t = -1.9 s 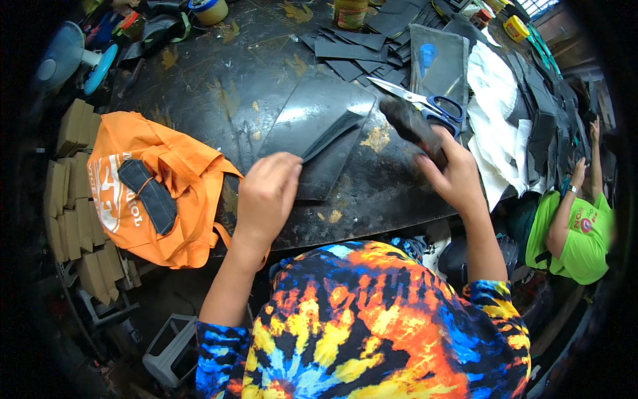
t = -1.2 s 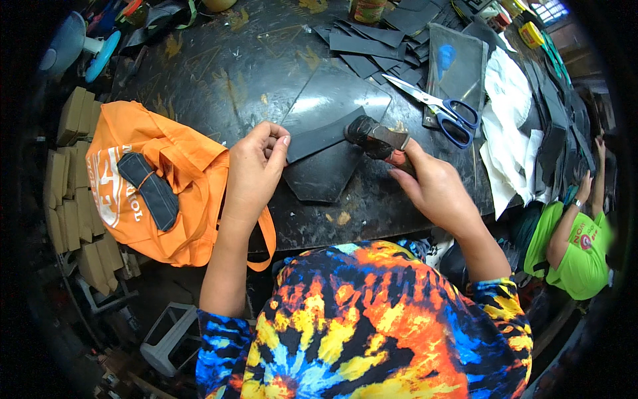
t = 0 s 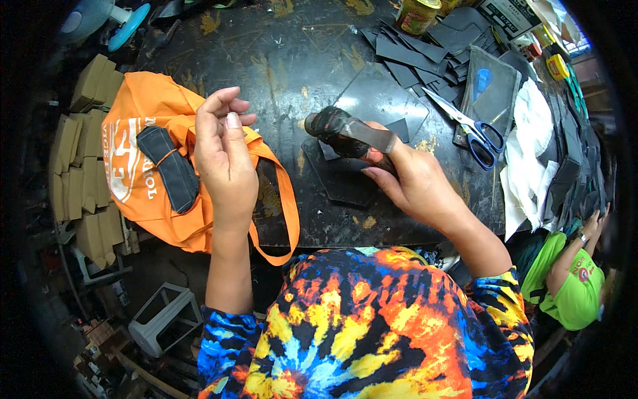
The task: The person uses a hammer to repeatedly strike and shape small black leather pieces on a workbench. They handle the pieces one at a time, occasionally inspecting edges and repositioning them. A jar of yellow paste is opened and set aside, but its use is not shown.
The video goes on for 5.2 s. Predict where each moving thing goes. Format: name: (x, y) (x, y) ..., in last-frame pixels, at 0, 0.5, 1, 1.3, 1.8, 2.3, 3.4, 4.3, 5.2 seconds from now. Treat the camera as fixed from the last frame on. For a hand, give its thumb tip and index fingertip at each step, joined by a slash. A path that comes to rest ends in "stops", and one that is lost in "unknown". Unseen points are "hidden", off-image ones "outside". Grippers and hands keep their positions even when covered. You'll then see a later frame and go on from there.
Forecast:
claw hammer with wrapped head: (363, 146) (420, 175) (455, 187) (476, 195) stops
rectangular black leather strip: (379, 136) (379, 136) (418, 158) (412, 128) (389, 136) (410, 46) stops
glossy black slab: (366, 125) (366, 125) (366, 125) (366, 125) (366, 125) (363, 122) (320, 76) stops
blue-handled scissors: (469, 124) (469, 124) (469, 124) (469, 124) (469, 124) (469, 124) (502, 83) (489, 147) (489, 147)
glass jar of yellow paste: hidden outside outside outside outside outside outside outside (455, 142)
yellow jar lid: hidden hidden outside outside outside outside outside outside (600, 159)
left hand: (232, 115)/(237, 91) (347, 132)/(342, 103) (388, 159)/(399, 153) (386, 124)/(395, 113) (381, 168)/(373, 122) (370, 174)/(377, 129) (422, 248)/(444, 213) (369, 146)/(371, 106) (452, 188)/(450, 118)
right hand: (369, 174)/(364, 131) (424, 196)/(432, 163) (432, 175)/(443, 137) (403, 158)/(399, 124) (409, 158)/(406, 136) (413, 65)/(421, 41) (489, 90)/(501, 86) outside (583, 186)/(585, 108)

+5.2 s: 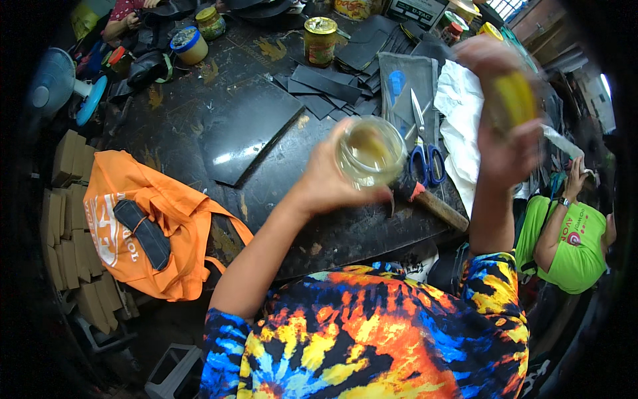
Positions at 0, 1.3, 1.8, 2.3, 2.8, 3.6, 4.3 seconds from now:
glass jar of yellow paste: (370, 153) (348, 102) stops
yellow jar lid: (512, 100) (411, 104) stops
rubber-banded bundle of leather pieces: (143, 230) (116, 220) (302, 204) (301, 195) (312, 195) (315, 219) (322, 203)
left hand: (384, 196)/(368, 130) (146, 217)/(139, 214) (274, 186)/(328, 192) (291, 174)/(302, 165) (311, 192)/(309, 160) (294, 185)/(332, 182) (301, 182)/(331, 170)
right hand: (503, 140)/(482, 57) (295, 227)/(267, 195) (329, 190)/(309, 153) (409, 201)/(413, 165) (441, 197)/(427, 168) (338, 184)/(337, 175) (346, 183)/(345, 171)

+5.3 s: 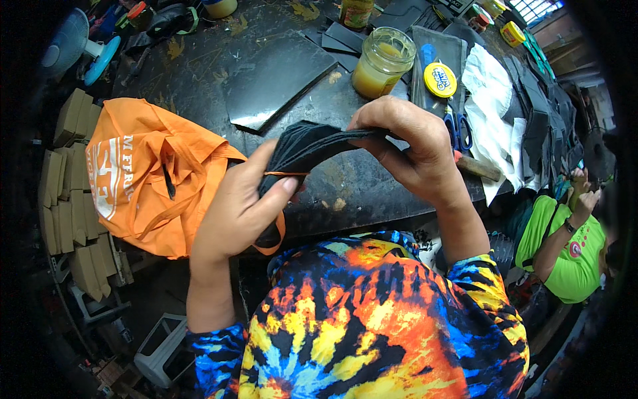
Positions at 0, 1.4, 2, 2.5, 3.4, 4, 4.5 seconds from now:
glass jar of yellow paste: (383, 64) (383, 64) (405, 74) stops
rubber-banded bundle of leather pieces: (294, 165) (175, 188) stops
dark oblong leather piece: hidden (345, 137) (329, 131) (319, 139) stops
left hand: (295, 181)/(299, 149) (323, 163)/(320, 119) (315, 163)/(304, 129) (303, 166)/(292, 137) (286, 169)/(281, 148) (254, 166)/(254, 151) (279, 174)/(270, 150)
right hand: (358, 146)/(354, 129) (373, 81)/(395, 20) (406, 106)/(410, 60) (458, 20)/(474, 15) (337, 148)/(343, 103) (303, 202)/(286, 155) (339, 185)/(331, 136)

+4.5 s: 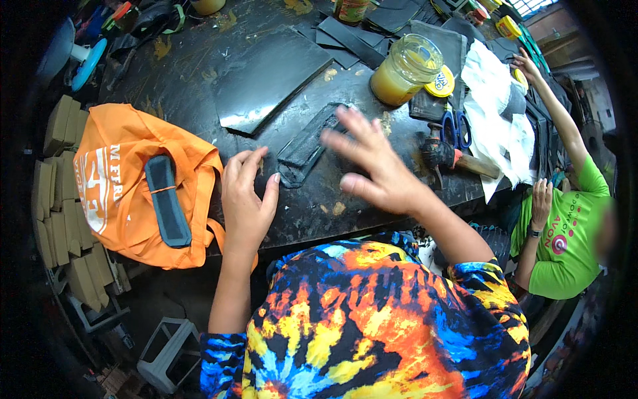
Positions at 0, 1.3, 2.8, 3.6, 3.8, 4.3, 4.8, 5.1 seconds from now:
dark oblong leather piece: (312, 145) (316, 142) (269, 53) stops
left hand: (274, 177)/(264, 152) (291, 109)/(296, 98) (243, 33)/(246, 9) (299, 166)/(310, 146) (299, 167)/(309, 148) (238, 178)/(240, 165) stops
right hand: (337, 187)/(327, 136) (310, 240)/(291, 190) (408, 99)/(419, 55) (344, 164)/(334, 114) (329, 162)/(342, 109) (312, 193)/(300, 130) (325, 216)/(307, 181) (322, 185)/(344, 118)

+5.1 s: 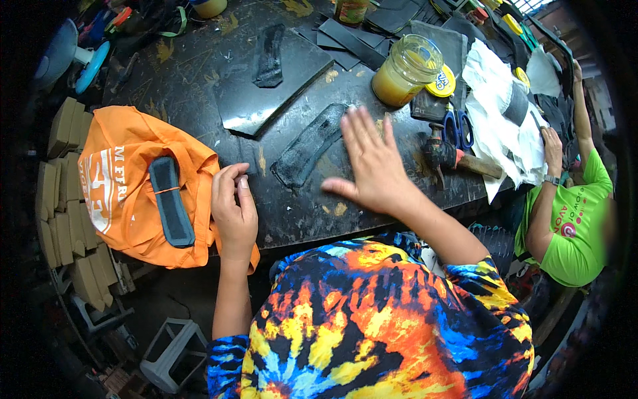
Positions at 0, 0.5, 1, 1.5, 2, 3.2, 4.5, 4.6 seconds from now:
dark oblong leather piece: (311, 145) (311, 145) (311, 145) (320, 131) (323, 128) (232, 72) stops
left hand: (240, 180)/(245, 167) (243, 179)/(246, 167) (241, 178)/(246, 165) (311, 128)/(307, 105) (321, 134)/(319, 119) (217, 114)/(226, 95) (242, 181)/(245, 168) (242, 181)/(245, 169)
right hand: (322, 187)/(345, 120) (313, 231)/(317, 156) (316, 225)/(296, 169) (353, 195)/(352, 166) (375, 165)/(375, 130) (395, 87)/(420, 60) (314, 195)/(301, 133) (311, 200)/(295, 138)

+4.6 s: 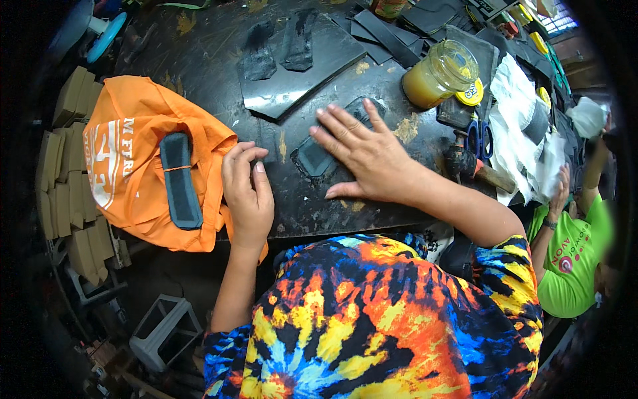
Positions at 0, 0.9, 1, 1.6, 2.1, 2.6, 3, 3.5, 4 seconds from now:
dark oblong leather piece: (332, 140) (332, 140) (332, 140) (332, 140) (332, 140) (348, 120) (352, 116) (213, 68) (217, 62)
left hand: (258, 165)/(263, 152) (260, 165)/(264, 153) (259, 166)/(263, 153) (259, 167)/(261, 154) (260, 154)/(264, 139) (343, 118)/(338, 97) (347, 124)/(348, 107) (197, 43)/(207, 29) (198, 27)/(199, 11)
right hand: (327, 192)/(318, 126) (349, 181)/(374, 119) (356, 167)/(381, 106) (321, 230)/(309, 164) (346, 184)/(355, 130) (390, 167)/(392, 136) (397, 144)/(398, 108) (401, 152)/(402, 98) (429, 94)/(444, 62)

